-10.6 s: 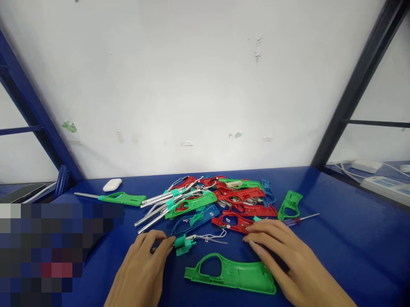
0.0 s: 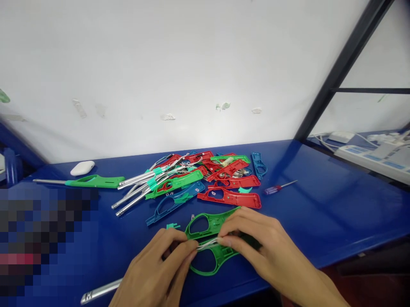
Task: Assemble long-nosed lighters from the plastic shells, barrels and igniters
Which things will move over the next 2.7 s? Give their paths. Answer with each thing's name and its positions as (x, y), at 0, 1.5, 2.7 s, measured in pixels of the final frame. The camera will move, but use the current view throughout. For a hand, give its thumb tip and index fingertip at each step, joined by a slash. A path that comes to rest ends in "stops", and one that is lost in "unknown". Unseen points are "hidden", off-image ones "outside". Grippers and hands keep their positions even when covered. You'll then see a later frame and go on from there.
left hand: (186, 249)/(199, 250) (177, 249)/(198, 250) (179, 236)/(189, 220)
right hand: (219, 238)/(219, 243) (217, 259)/(218, 256) (215, 268)/(217, 263)

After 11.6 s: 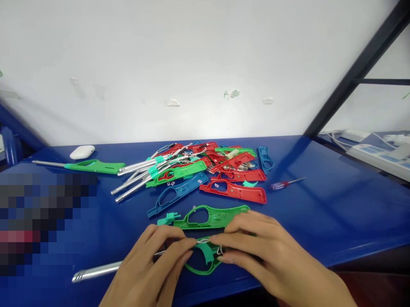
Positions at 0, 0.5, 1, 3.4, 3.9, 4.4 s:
left hand: (187, 253)/(197, 244) (185, 258)/(193, 248) (178, 255)/(194, 247) unknown
right hand: (221, 261)/(207, 245) (221, 260)/(208, 245) (221, 257)/(210, 245) (223, 263)/(211, 257) (228, 250)/(215, 243) (230, 224)/(221, 228)

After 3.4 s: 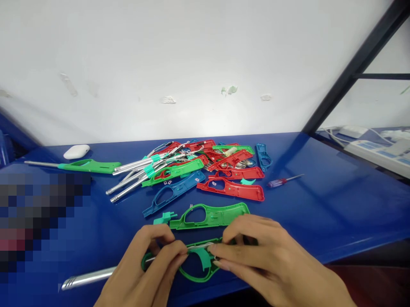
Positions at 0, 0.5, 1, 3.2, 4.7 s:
right hand: (219, 262)/(207, 257) (224, 249)/(211, 242) (227, 223)/(217, 227) (265, 194)/(253, 189) (277, 146)/(271, 141)

